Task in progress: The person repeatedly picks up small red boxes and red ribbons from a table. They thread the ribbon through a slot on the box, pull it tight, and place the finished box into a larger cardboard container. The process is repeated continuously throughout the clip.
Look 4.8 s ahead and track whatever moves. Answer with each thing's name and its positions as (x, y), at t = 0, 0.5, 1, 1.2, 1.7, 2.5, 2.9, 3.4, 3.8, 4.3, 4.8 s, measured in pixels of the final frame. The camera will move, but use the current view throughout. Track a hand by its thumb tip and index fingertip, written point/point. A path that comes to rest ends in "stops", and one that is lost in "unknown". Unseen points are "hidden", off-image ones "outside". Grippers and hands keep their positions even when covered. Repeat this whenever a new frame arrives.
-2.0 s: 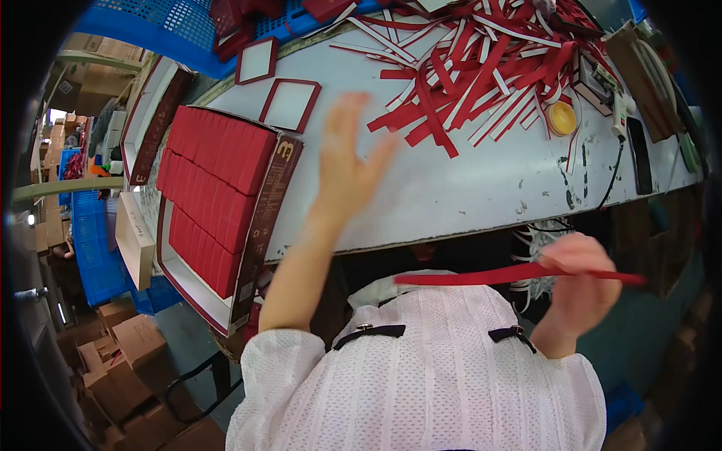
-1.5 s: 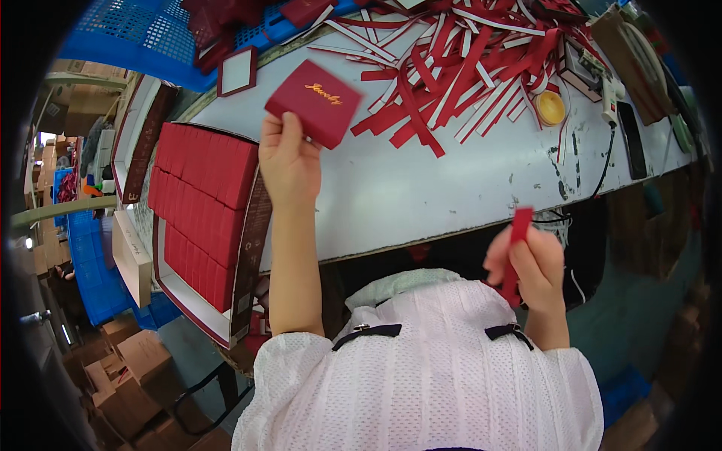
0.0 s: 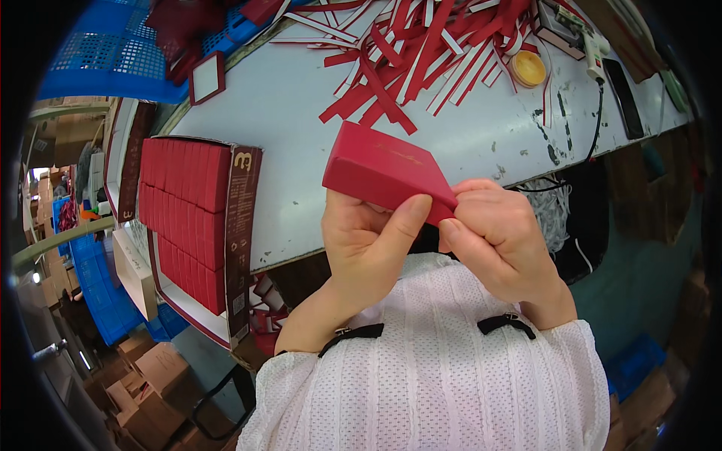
red jewelry box lid: (387, 169) (360, 165) (377, 174) (354, 174) (364, 152) (371, 148) (362, 153) (390, 170) (393, 185) (377, 201) (203, 255)
red ribbon strip: (431, 209) (417, 201) (398, 195) (381, 200) (398, 168) (401, 167) (433, 149) (432, 177) (428, 192) (373, 201) hidden
left hand: (400, 197)/(389, 164) (348, 179)/(351, 148) (285, 182)/(311, 154) (289, 208)/(316, 159) (293, 169)/(313, 140) (295, 152)/(325, 131) (284, 169)/(312, 145) (346, 156)/(385, 135) (349, 165)/(387, 146) (400, 212)/(378, 169) (179, 286)/(187, 274)
right hand: (446, 226)/(473, 243) (456, 193)/(446, 189) (460, 171)/(441, 144) (439, 190)/(424, 157) (464, 151)/(456, 131) (462, 146)/(458, 128) (478, 142)/(474, 106) (447, 177)/(463, 144) (446, 172)/(462, 135) (388, 198)/(404, 213) (423, 109)/(401, 103)

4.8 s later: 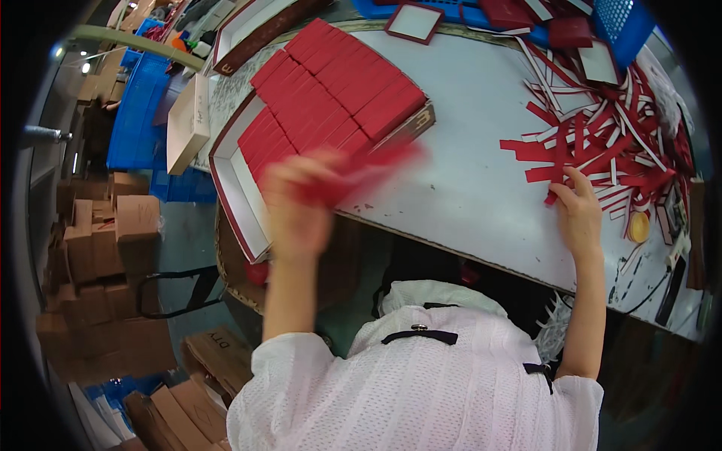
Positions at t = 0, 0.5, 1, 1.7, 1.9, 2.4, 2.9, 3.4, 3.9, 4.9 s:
red jewelry box lid: (359, 175) (247, 144) hidden hidden hidden hidden hidden hidden hidden hidden
red ribbon strip: (557, 171) (557, 166) (501, 284) (466, 303) (492, 306) (549, 300) (530, 268) (560, 333) (628, 344) (595, 420)
white backing strip: hidden hidden (513, 208) (537, 249) (542, 258) (546, 269) (572, 301) hidden hidden hidden
left hand: (288, 181)/(308, 177) (235, 130)/(245, 124) (486, 218)/(483, 230) (528, 246)/(525, 247) (535, 262)/(534, 264) (538, 275)/(534, 282) (446, 224)/(456, 237) (529, 309)/(536, 324) (517, 26)/(511, 10) outside
right hand: (564, 197)/(556, 181) (557, 186)/(554, 176) (517, 223)/(529, 178) (547, 261)/(551, 256) (560, 264)/(565, 260) (553, 289)/(561, 278) (601, 339)/(604, 334) (607, 341)/(614, 327) (665, 379)/(656, 372) (605, 426)/(607, 417)

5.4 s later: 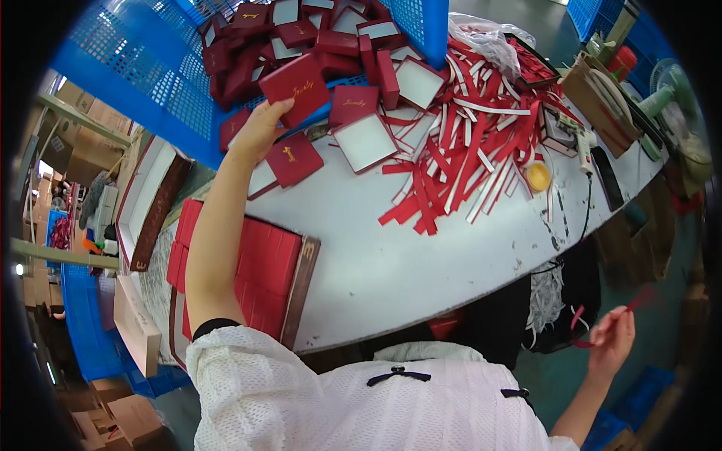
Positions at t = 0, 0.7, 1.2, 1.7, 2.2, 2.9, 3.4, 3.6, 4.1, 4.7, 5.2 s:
red ribbon strip: (609, 321) (545, 261) (501, 309) (492, 301) (486, 297) (486, 295) (484, 304) (479, 298) (487, 292) (482, 297) (497, 289)
red jewelry box lid: (296, 89) (493, 280) (479, 283) (464, 274) (455, 274) (460, 267) (474, 287) (464, 277) (469, 269) (467, 279) (445, 276)
left hand: (290, 100)/(297, 98) (488, 325)/(489, 284) (454, 283)/(478, 266) (464, 277)/(465, 259) (409, 276)/(425, 259) (422, 269)/(444, 244) (410, 275)/(447, 271) (441, 281)/(461, 268) (449, 267)/(465, 258) (418, 268)/(449, 264) (383, 275)/(421, 259)
right hand: (627, 313)/(615, 313) (527, 278)/(525, 276) (512, 317)/(521, 328) (508, 312)/(513, 320) (526, 287)/(521, 275) (521, 297)/(520, 283) (524, 292)/(523, 281) (506, 300)/(506, 291) (505, 293)/(511, 274) (513, 277)/(513, 262) (526, 278)/(533, 252)

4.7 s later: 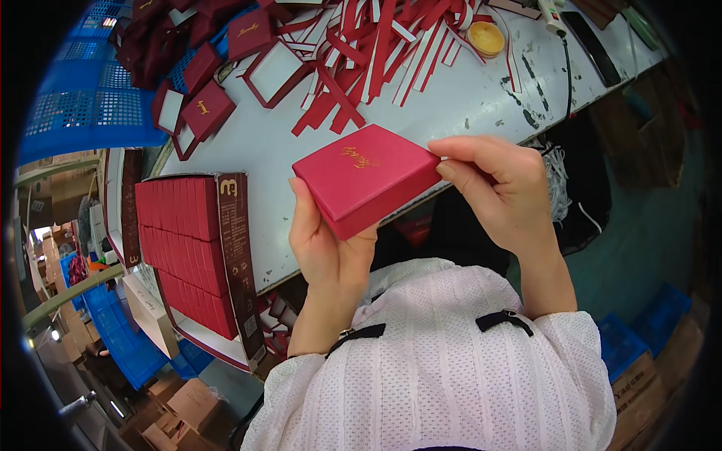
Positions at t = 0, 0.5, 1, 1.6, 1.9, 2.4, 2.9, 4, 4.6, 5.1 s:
red ribbon strip: (395, 200) (421, 185) (418, 190) (347, 203) (362, 235) hidden hidden hidden hidden hidden
red jewelry box lid: (365, 178) (354, 179) (381, 188) (353, 200) (364, 229) (152, 312) (177, 286) hidden hidden hidden
red ribbon strip: hidden hidden hidden hidden hidden (344, 83) (331, 96) (355, 208) (407, 194) (397, 186)
white backing strip: hidden hidden hidden hidden hidden hidden hidden (355, 204) (473, 172) (524, 160)
left hand: (292, 178)/(326, 164) (277, 195)/(309, 165) (341, 170)/(379, 150) (398, 231)/(343, 170) (366, 237)/(347, 221) (152, 340)/(151, 328) (164, 283)/(168, 281) (298, 201)/(315, 210) (403, 209)/(397, 212) (345, 194)/(355, 191)
right hand: (449, 165)/(442, 144) (467, 165)/(467, 125) (424, 200)/(452, 149) (367, 207)/(384, 220) (365, 121)/(362, 115) (367, 107)/(371, 102) (365, 123)/(387, 129) (422, 231)/(424, 218) (418, 196)/(410, 187) (558, 160)/(549, 153)

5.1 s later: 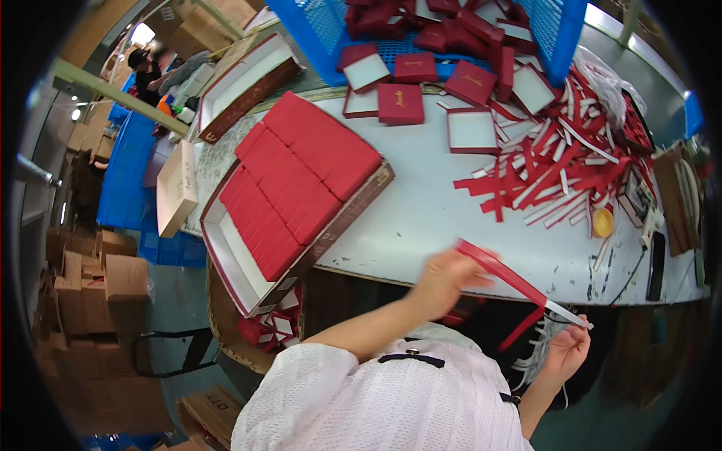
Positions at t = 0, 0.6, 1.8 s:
red ribbon strip: (510, 277) (524, 308) (569, 260)
red jewelry box lid: (473, 130) (473, 130) (498, 270)
left hand: (474, 257)/(482, 260) (514, 316)/(524, 316) (488, 291)/(506, 252)
right hand: (586, 328)/(585, 320) (549, 341)/(566, 317) (547, 272)/(550, 264)

